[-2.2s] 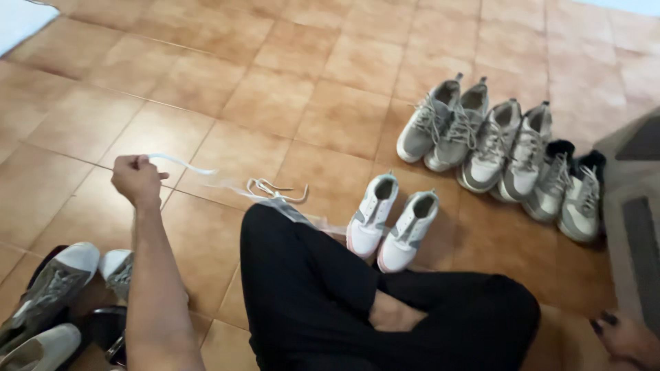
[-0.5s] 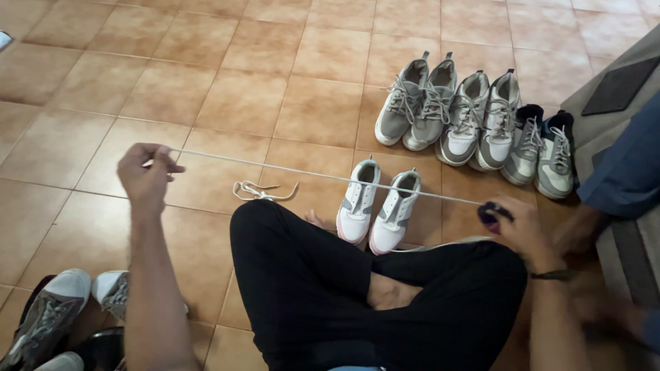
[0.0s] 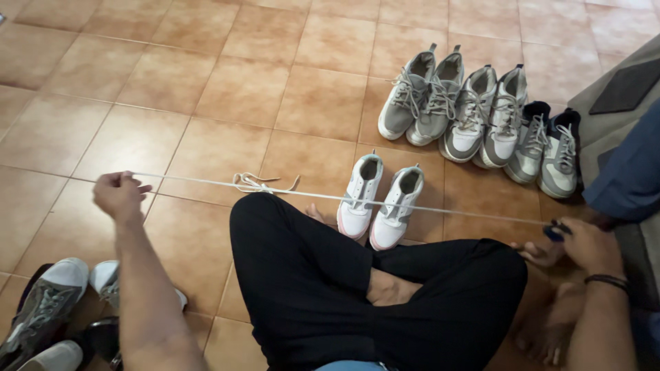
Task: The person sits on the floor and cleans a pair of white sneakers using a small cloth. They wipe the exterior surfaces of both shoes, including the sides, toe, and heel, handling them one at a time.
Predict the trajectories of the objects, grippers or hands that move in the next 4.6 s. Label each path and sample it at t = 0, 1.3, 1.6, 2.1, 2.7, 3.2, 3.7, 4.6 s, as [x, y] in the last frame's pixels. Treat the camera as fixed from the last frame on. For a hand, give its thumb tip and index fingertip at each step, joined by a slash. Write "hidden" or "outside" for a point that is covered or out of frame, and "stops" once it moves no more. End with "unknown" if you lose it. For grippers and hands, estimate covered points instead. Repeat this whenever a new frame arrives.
white shoelace: [335, 198] [360, 192] [301, 184] [351, 193] [298, 182] [73, 217] [306, 169] [372, 222]
small dark patterned cloth with pink patch: [555, 231] [381, 211] [376, 215] [432, 207] [521, 223] [521, 238] [482, 225] [482, 225]
left hand: [129, 170]/[129, 174] [367, 192]/[363, 186] [373, 204]/[370, 197] [262, 145]/[264, 148] [83, 152]/[85, 153] [79, 165]/[74, 162] [391, 228]/[391, 220] [183, 155]/[185, 158]
right hand: [557, 226]/[559, 218] [386, 205]/[380, 190] [377, 210]/[374, 192] [439, 206]/[433, 194] [520, 217]/[523, 211] [507, 225]/[520, 217] [385, 238]/[384, 213] [568, 294]/[560, 290]

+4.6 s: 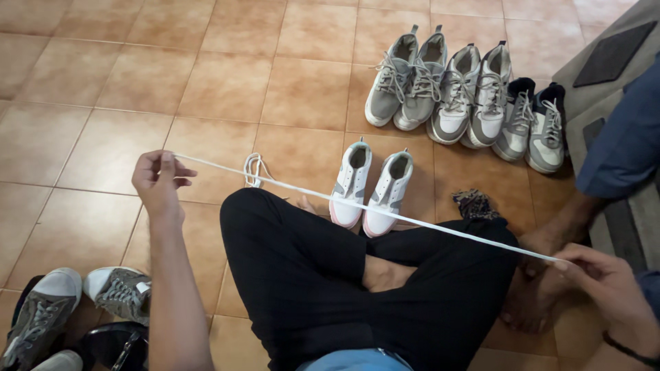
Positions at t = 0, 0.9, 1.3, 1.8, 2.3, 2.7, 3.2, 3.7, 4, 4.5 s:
white shoelace: [366, 208] [345, 218] [403, 195] [439, 207] [432, 196] stops
small dark patterned cloth with pink patch: [474, 205] [474, 205] [474, 205] [474, 205] [474, 205] [482, 201] [470, 188] [470, 217] [440, 209] [422, 220]
left hand: [168, 153]/[170, 156] [115, 186]/[116, 186] [227, 119]/[230, 118] [468, 144]/[471, 141] [279, 167]/[282, 161] [281, 186]/[282, 184] [282, 189]/[283, 185] [284, 169]/[287, 168] [280, 175]/[280, 175] [284, 176]/[285, 174]
right hand: [561, 266]/[553, 262] [549, 239]/[547, 235] [590, 215]/[589, 212] [499, 184]/[504, 181] [438, 209]/[439, 199] [444, 200]/[456, 184] [461, 195]/[476, 188] [474, 206]/[490, 196] [449, 206]/[457, 199] [425, 212]/[426, 204]

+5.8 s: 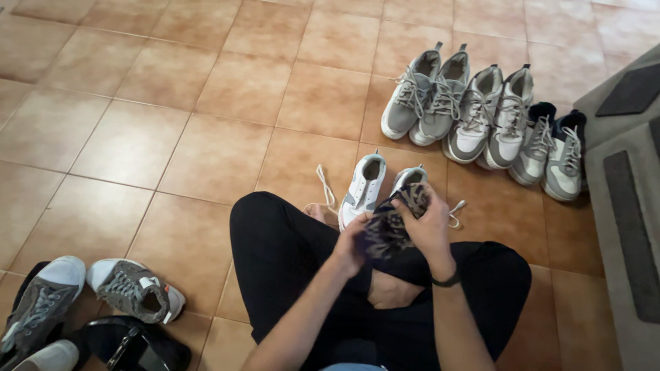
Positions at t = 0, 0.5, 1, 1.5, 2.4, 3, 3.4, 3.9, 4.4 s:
white shoelace: [328, 194] [329, 192] [328, 194] [331, 197] [335, 195] [339, 200] [363, 226] [359, 211] [58, 237]
small dark patterned cloth with pink patch: [392, 227] [373, 226] [398, 221] [383, 227] [385, 224] [377, 227] [381, 236] [489, 223] [621, 250]
left hand: [367, 218]/[377, 218] [356, 221]/[360, 216] [366, 217]/[369, 217] [375, 215]/[377, 205] [375, 211]/[375, 202] [370, 209]/[372, 204] [351, 199]/[351, 197] [171, 170]/[165, 171] [24, 232]/[21, 231]
right hand: [393, 200]/[410, 187] [373, 252]/[372, 239] [398, 225]/[404, 197] [394, 235]/[385, 197] [388, 227]/[387, 205] [376, 221]/[373, 206] [386, 231]/[379, 217] [494, 222]/[493, 210] [622, 255]/[623, 243]

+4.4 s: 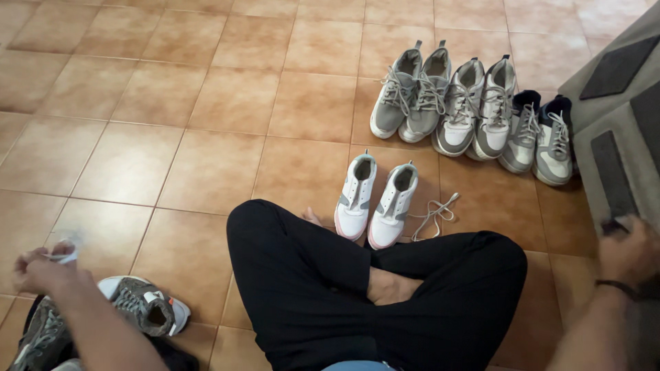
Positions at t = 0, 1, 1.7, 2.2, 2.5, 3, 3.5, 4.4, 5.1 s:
white shoelace: [64, 250] hidden [342, 188] [289, 203] [93, 201] [223, 217] [358, 225] [362, 261] [358, 282]
small dark patterned cloth with pink patch: [614, 227] [358, 197] [424, 205] [532, 210] [513, 220] [473, 197] [473, 197] [473, 197] [479, 186]
left hand: [32, 249]/[28, 249] [363, 179]/[362, 173] [200, 163]/[197, 162] [48, 202]/[41, 207] [11, 211]/[17, 207] [311, 179]/[306, 178] [296, 186]/[294, 183] [166, 210]/[164, 208] [374, 217]/[378, 201]
right hand: [617, 233]/[616, 221] [354, 192]/[355, 169] [431, 205]/[427, 191] [542, 207]/[540, 202] [515, 219]/[520, 213] [418, 208]/[427, 178] [416, 244]/[410, 247] [561, 306]/[563, 308] [467, 193]/[482, 177]

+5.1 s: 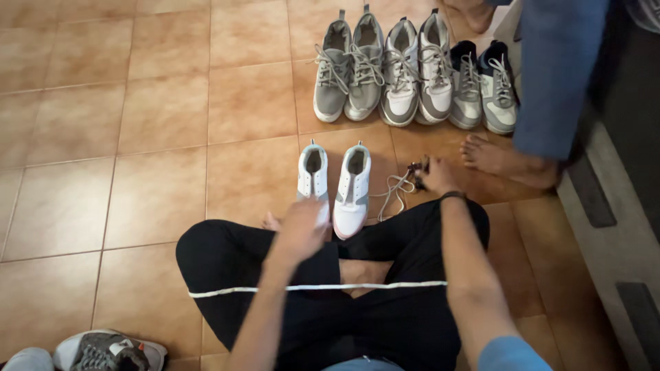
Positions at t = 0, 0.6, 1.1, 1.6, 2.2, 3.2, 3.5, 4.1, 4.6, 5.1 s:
small dark patterned cloth with pink patch: [420, 173] [454, 149] [448, 158] [424, 174] [423, 176] [417, 179] [419, 177] [424, 183] [363, 223] [327, 230]
white sneaker with pink and blue heel: [352, 192] [359, 192] [356, 191] [349, 193] [348, 192] [348, 194] [347, 196] [339, 193] [322, 226] [327, 244]
left hand: [321, 225]/[322, 207] [378, 184]/[371, 161] [362, 185]/[354, 154] [347, 181]/[353, 172] [348, 172]/[352, 171] [354, 163]/[349, 154] [366, 178]/[363, 166] [338, 201]/[335, 179] [328, 245]/[315, 232] [357, 277]/[343, 249]
right hand: [419, 173]/[432, 154] [456, 153]/[454, 148] [452, 157]/[447, 154] [428, 172]/[429, 162] [428, 176]/[422, 166] [420, 181]/[412, 170] [421, 177]/[414, 164] [443, 183]/[440, 165] [398, 211]/[398, 194] [370, 219]/[366, 204]

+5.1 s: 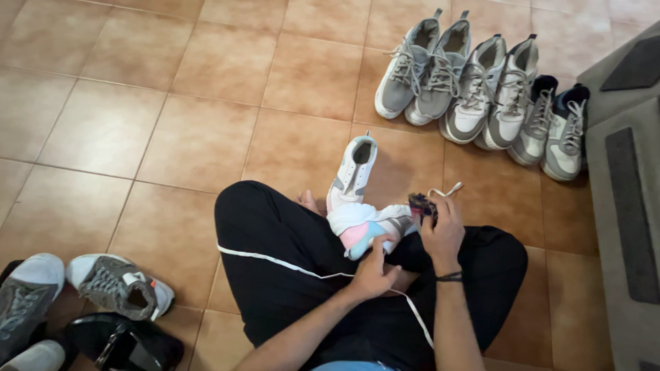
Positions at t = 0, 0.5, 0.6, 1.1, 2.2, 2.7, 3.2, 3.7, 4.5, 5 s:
small dark patterned cloth with pink patch: [422, 208] [409, 214] [408, 214] [408, 211] [416, 197] [397, 194] [373, 206] [391, 201] [411, 194] [408, 200]
white sneaker with pink and blue heel: [369, 228] [365, 228] [366, 228] [374, 225] [376, 220] [370, 220] [396, 209] [375, 219] [381, 217] [381, 223]
left hand: [398, 267]/[391, 236] [392, 263]/[389, 240] [389, 263]/[385, 238] [367, 244]/[360, 210] [364, 248]/[361, 205] [363, 243]/[356, 200] [373, 242]/[362, 189] [372, 239]/[365, 193] [373, 241]/[364, 195] [387, 248]/[378, 203]
right hand: [426, 213]/[426, 198] [403, 216]/[407, 203] [403, 217]/[408, 204] [403, 213]/[408, 201] [410, 188]/[415, 190] [393, 185]/[401, 190] [375, 201]/[379, 200] [387, 194]/[391, 194] [408, 186]/[412, 189] [411, 188]/[415, 192]

